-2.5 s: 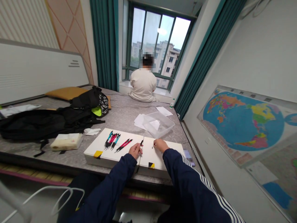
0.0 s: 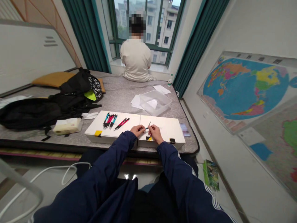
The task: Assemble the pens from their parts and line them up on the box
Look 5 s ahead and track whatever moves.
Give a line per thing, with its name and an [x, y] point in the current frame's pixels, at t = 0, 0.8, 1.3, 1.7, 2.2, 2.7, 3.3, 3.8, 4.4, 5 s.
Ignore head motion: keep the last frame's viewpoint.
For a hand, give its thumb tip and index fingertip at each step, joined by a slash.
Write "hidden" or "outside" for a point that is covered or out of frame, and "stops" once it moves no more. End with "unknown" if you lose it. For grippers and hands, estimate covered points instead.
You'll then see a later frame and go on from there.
black pen grip: [146, 128] [146, 128] [146, 129] [147, 128] [147, 128] [149, 126] [142, 119] [141, 119] [141, 120] [139, 118]
left hand: [146, 130]/[145, 130] [146, 130]/[146, 131] [146, 131]/[146, 131] [145, 130]/[145, 130] [146, 130]/[145, 130] [145, 128]/[144, 129] [141, 124]/[141, 125] [141, 124]/[141, 125] [143, 126]/[143, 128] [142, 125]/[142, 128]
right hand: [148, 126]/[149, 130] [147, 128]/[148, 128] [147, 127]/[149, 131] [147, 128]/[148, 126] [147, 128]/[148, 129] [148, 127]/[149, 127] [162, 125]/[161, 124] [152, 122]/[153, 124] [145, 122]/[145, 122] [145, 120]/[146, 120]

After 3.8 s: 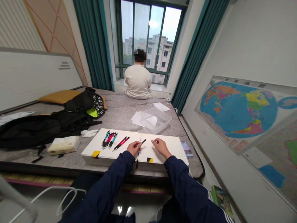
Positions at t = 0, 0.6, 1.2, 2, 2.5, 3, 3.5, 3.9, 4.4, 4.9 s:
black pen grip: [143, 141] [144, 143] [142, 141] [137, 138] [158, 144] [151, 142] stops
left hand: [142, 143]/[141, 144] [144, 145]/[143, 147] [143, 145]/[142, 148] [143, 144]/[141, 149] [142, 144]/[142, 149] [142, 144]/[141, 148] [144, 147]/[145, 150] [142, 144]/[143, 146] [140, 142]/[142, 144] [143, 145]/[144, 147]
right hand: [153, 141]/[153, 143] [146, 142]/[146, 141] [146, 140]/[147, 139] [149, 137]/[149, 135] [162, 141]/[162, 141] [163, 141]/[162, 142] [146, 147]/[146, 147] [158, 139]/[158, 141] [158, 142]/[159, 146] [152, 144]/[150, 147]

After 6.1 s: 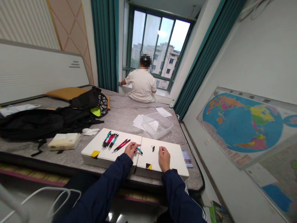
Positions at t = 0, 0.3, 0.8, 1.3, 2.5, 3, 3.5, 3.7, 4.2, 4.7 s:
teal pen barrel: [139, 151] [140, 151] [144, 152] [146, 153] [147, 152] [148, 150] [164, 150] [161, 150] [155, 150] [155, 150]
left hand: [138, 144]/[136, 146] [138, 145]/[137, 146] [142, 149]/[140, 148] [146, 156]/[145, 154] [145, 152]/[144, 151] [144, 150]/[143, 149] [143, 149]/[142, 148] [143, 149]/[142, 147] [144, 151]/[142, 151] [145, 153]/[145, 152]
right hand: [161, 148]/[159, 148] [161, 148]/[158, 150] [148, 153]/[147, 154] [151, 152]/[150, 150] [154, 151]/[153, 149] [152, 152]/[152, 151] [165, 151]/[165, 150] [161, 153]/[162, 151] [162, 152]/[160, 154] [148, 153]/[148, 152]

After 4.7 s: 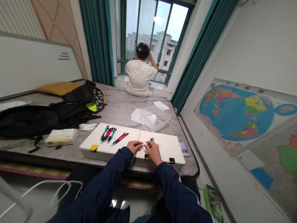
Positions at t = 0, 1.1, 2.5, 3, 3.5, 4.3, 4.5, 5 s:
thin pen refill: [143, 144] [138, 141] [138, 140] [136, 140] [137, 141] hidden hidden hidden
red pen with black grip: [121, 138] [121, 138] [121, 138] [121, 138] [121, 138] [122, 137] [125, 137] [137, 141]
left hand: [143, 145]/[143, 144] [141, 141]/[139, 141] [139, 140]/[141, 138] [139, 140]/[139, 139] [139, 141]/[139, 141] [126, 137]/[125, 134] [126, 137]/[126, 136] [138, 143]/[140, 142]
right hand: [147, 145]/[146, 144] [157, 142]/[156, 142] [148, 144]/[147, 144] [155, 143]/[154, 142] [158, 144]/[155, 142] [158, 147]/[157, 146] [159, 147]/[157, 146] [147, 142]/[147, 150]

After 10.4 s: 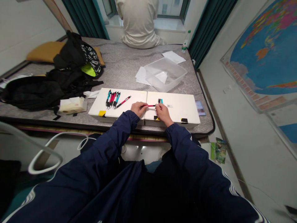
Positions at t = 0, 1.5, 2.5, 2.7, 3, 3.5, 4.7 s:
right hand: [156, 104]/[156, 109] [156, 105]/[157, 110] [158, 104]/[158, 110] [158, 104]/[158, 110] [158, 103]/[159, 108] [167, 102]/[166, 103] [159, 106]/[159, 111]

